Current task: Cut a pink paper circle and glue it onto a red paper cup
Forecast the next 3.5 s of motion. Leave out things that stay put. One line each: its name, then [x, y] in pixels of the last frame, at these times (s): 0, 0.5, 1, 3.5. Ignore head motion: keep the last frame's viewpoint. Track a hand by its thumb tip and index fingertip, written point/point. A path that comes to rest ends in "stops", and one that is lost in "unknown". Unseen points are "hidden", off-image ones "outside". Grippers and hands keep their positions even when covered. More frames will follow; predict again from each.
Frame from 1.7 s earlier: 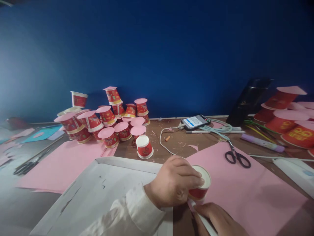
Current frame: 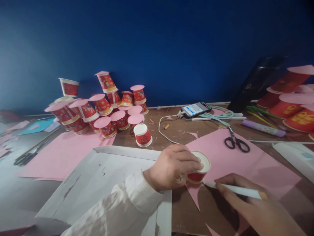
white marker pen with orange end: [235, 190] [226, 169] [219, 152] hidden
left hand: [196, 168]/[204, 170] [192, 167]/[204, 170] [192, 166]/[204, 170] [189, 166]/[203, 171]

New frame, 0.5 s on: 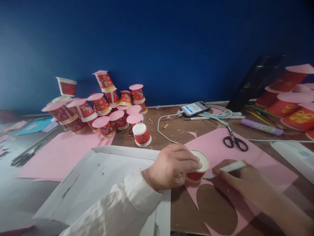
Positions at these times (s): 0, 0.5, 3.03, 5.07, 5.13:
white marker pen with orange end: [225, 168] [218, 152] hidden [222, 104] [228, 104]

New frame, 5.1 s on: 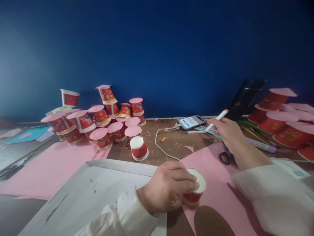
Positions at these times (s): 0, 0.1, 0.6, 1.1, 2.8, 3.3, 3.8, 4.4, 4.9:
white marker pen with orange end: [217, 121] [222, 121] [211, 120] [208, 121] hidden [228, 124] [243, 152] [222, 145] [199, 134]
left hand: [189, 187]/[200, 190] [189, 188]/[201, 190] [201, 198]/[198, 189] [201, 195]/[198, 187] [199, 197]/[197, 188] [198, 195]/[199, 189] [186, 189]/[198, 189] [189, 188]/[199, 189] [196, 195]/[196, 191]
right hand: [208, 120]/[206, 123] [213, 119]/[212, 120] [205, 121]/[205, 122] [202, 125]/[205, 122] unknown

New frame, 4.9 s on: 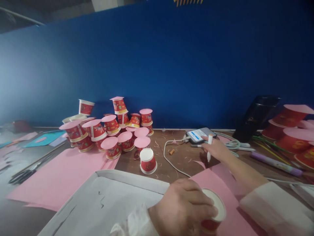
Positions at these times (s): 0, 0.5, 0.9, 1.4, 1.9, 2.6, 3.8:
white marker pen with orange end: [210, 148] [202, 145] [205, 149] [203, 150] [206, 152] [212, 150] [201, 146]
left hand: [214, 223]/[214, 218] [218, 222]/[212, 218] [223, 229]/[211, 218] [224, 232]/[212, 218] [226, 232]/[212, 218] [223, 228]/[210, 218] [226, 234]/[212, 217]
right hand: [204, 145]/[201, 138] [198, 143]/[194, 137] [199, 148]/[195, 138] [198, 148]/[194, 140] [200, 149]/[197, 140] [206, 148]/[202, 142] [197, 145]/[193, 140]

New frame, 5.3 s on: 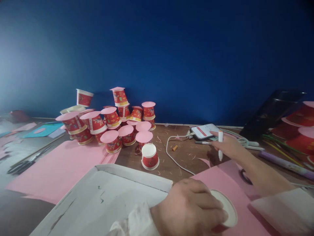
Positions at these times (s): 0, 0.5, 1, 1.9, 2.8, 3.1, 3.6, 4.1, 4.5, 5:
red paper cup with white base: [223, 210] [219, 213] [221, 217] [223, 220] [184, 166] [175, 160] [207, 194] [201, 188] [197, 181] [216, 208]
white marker pen with orange end: [220, 146] [266, 177] [290, 203] [302, 204] [294, 206] [282, 206] [275, 205] [264, 213] [266, 207] [270, 198]
left hand: outside/[221, 220] [222, 226]/[222, 221] [208, 216]/[227, 221] outside/[221, 173] [189, 170]/[170, 141] [182, 163]/[168, 139] [216, 210]/[199, 162] [210, 199]/[200, 163] [205, 191]/[192, 156] [231, 234]/[215, 175]
right hand: [214, 143]/[210, 133] [244, 161]/[238, 147] [266, 179]/[256, 169] [274, 178]/[263, 170] [267, 181]/[257, 173] [256, 186]/[247, 177] [249, 187]/[241, 180] [236, 197]/[229, 188] [239, 192]/[233, 184] [245, 183]/[241, 180]

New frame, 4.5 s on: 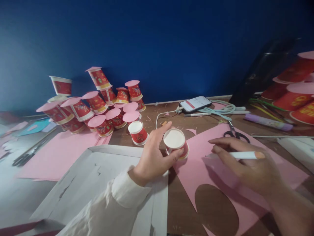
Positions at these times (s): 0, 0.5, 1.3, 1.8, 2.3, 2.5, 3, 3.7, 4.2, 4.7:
red paper cup with white base: [176, 144] [190, 161] [192, 164] stops
white marker pen with orange end: [235, 155] [240, 148] [238, 149] [237, 149] [238, 150] [236, 151] [225, 155] [227, 158] [228, 162] [233, 185]
left hand: [182, 151]/[171, 123] [200, 177]/[191, 136] [201, 181]/[197, 141] [200, 180]/[196, 140] [202, 179]/[206, 155] [201, 178]/[206, 161] [201, 177]/[207, 162] stops
right hand: [215, 148]/[211, 143] [221, 140]/[219, 139] [219, 141]/[217, 139] [219, 141]/[216, 140] [218, 142]/[215, 141] [214, 145]/[211, 143] [206, 150]/[202, 149] [207, 154]/[209, 163] [207, 159]/[212, 170] [210, 176]/[213, 183]

